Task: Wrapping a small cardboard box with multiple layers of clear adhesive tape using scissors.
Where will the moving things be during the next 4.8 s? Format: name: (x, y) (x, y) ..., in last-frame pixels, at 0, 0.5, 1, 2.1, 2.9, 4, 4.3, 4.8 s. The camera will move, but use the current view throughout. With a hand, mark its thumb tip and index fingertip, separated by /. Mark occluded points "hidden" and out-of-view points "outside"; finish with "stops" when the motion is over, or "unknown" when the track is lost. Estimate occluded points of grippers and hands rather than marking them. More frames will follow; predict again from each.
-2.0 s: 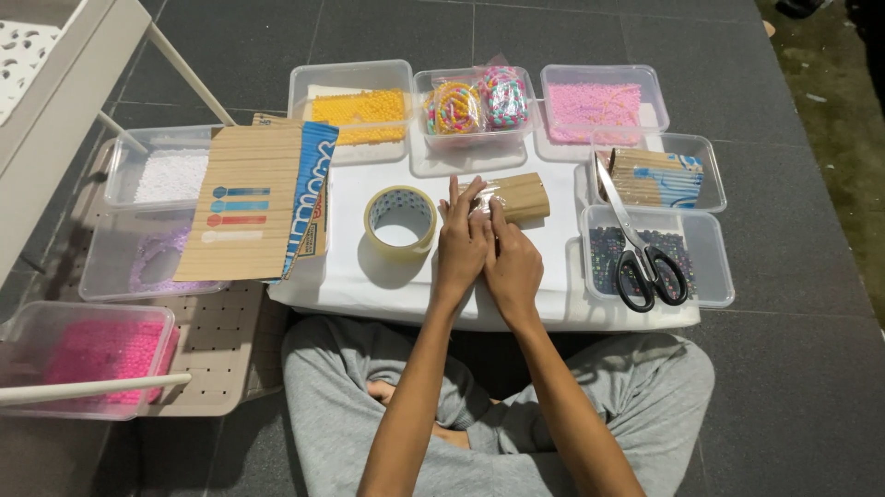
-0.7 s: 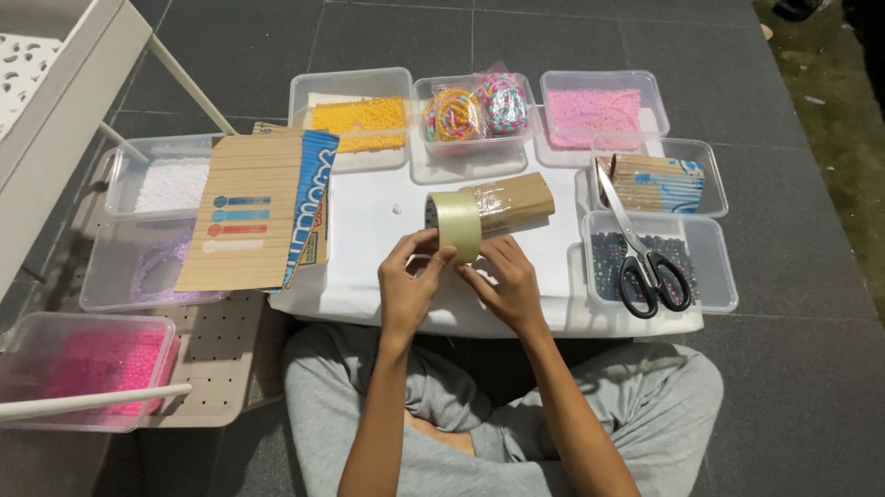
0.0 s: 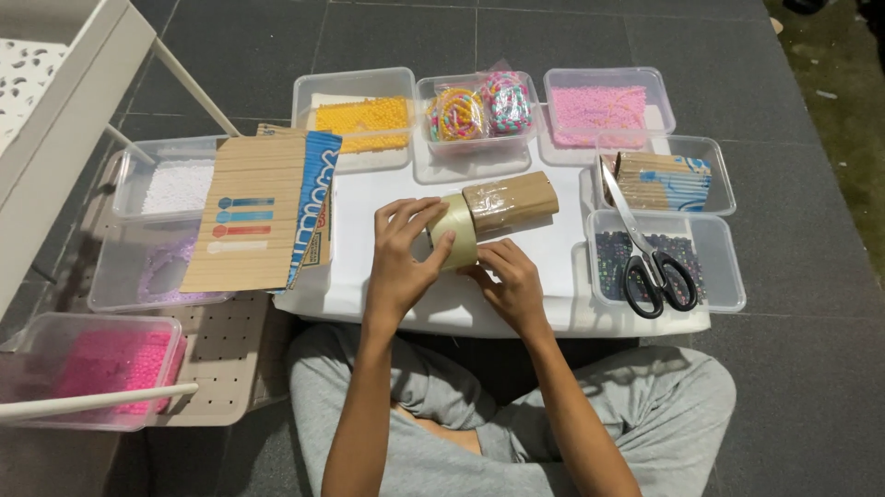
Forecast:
left hand: (455, 234)/(449, 207) (447, 214)/(443, 218) (447, 217)/(446, 218) (459, 228)/(456, 209) (450, 207)/(442, 225) (456, 226)/(456, 220) (448, 221)/(452, 212) (442, 226)/(450, 200)
right hand: (461, 263)/(465, 259) (457, 271)/(461, 270) (458, 269)/(469, 275) (455, 266)/(476, 276) (460, 259)/(476, 261) (462, 275)/(470, 255) (606, 273)/(617, 259) (638, 298)/(673, 264)

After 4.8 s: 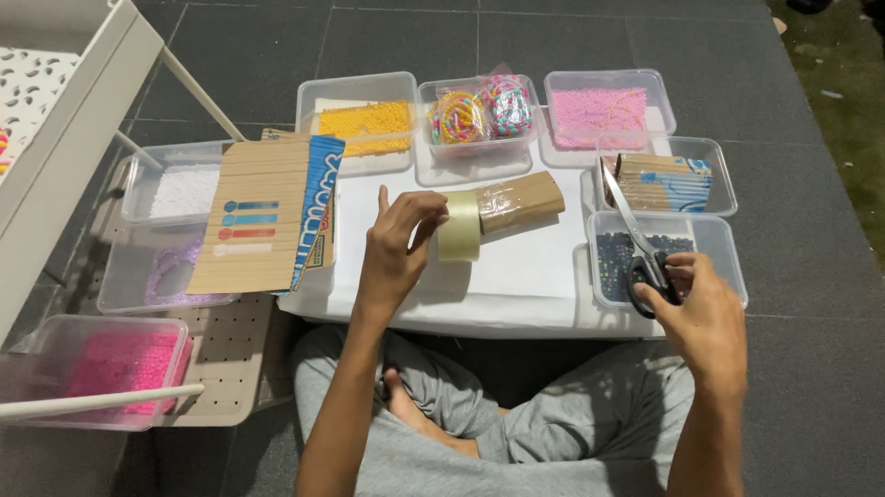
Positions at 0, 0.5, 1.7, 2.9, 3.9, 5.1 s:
roll of clear tape: (458, 226) (457, 228) (458, 233) (401, 219) stops
black-handled scissors: (644, 250) (589, 251) (554, 228) (629, 265) (637, 271) (637, 271)
left hand: (442, 229)/(450, 204) (437, 220)/(443, 211) (488, 257)/(389, 213) (487, 244)/(487, 236) (494, 211)/(489, 212) (493, 217)/(466, 188)
right hand: (639, 298)/(674, 264) (610, 301)/(619, 237) (564, 260)/(559, 221) (630, 277)/(644, 249) (494, 227)/(496, 222) (497, 226)/(521, 215)

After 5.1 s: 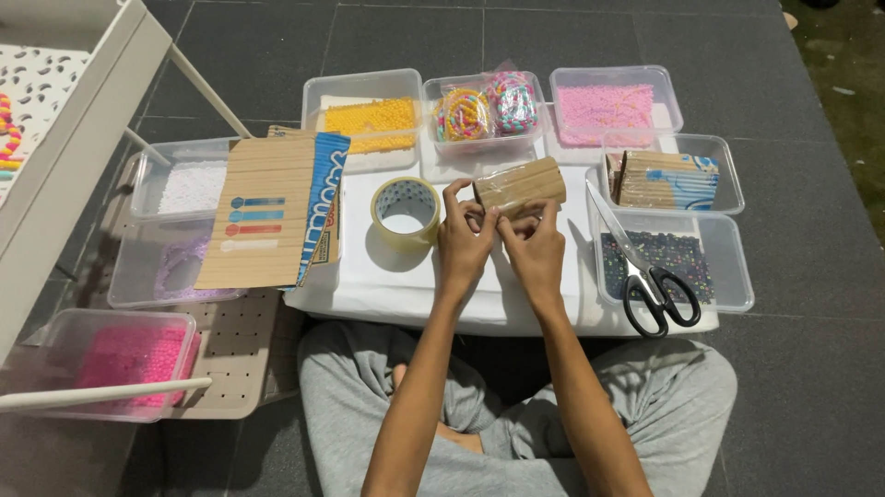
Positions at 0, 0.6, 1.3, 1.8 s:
left hand: (495, 211)/(469, 182) (485, 209)/(483, 202) (487, 223)/(472, 200) (486, 228)/(482, 216)
right hand: (500, 221)/(524, 209) (510, 211)/(558, 189) (510, 217)/(549, 178) (517, 225)/(565, 176)

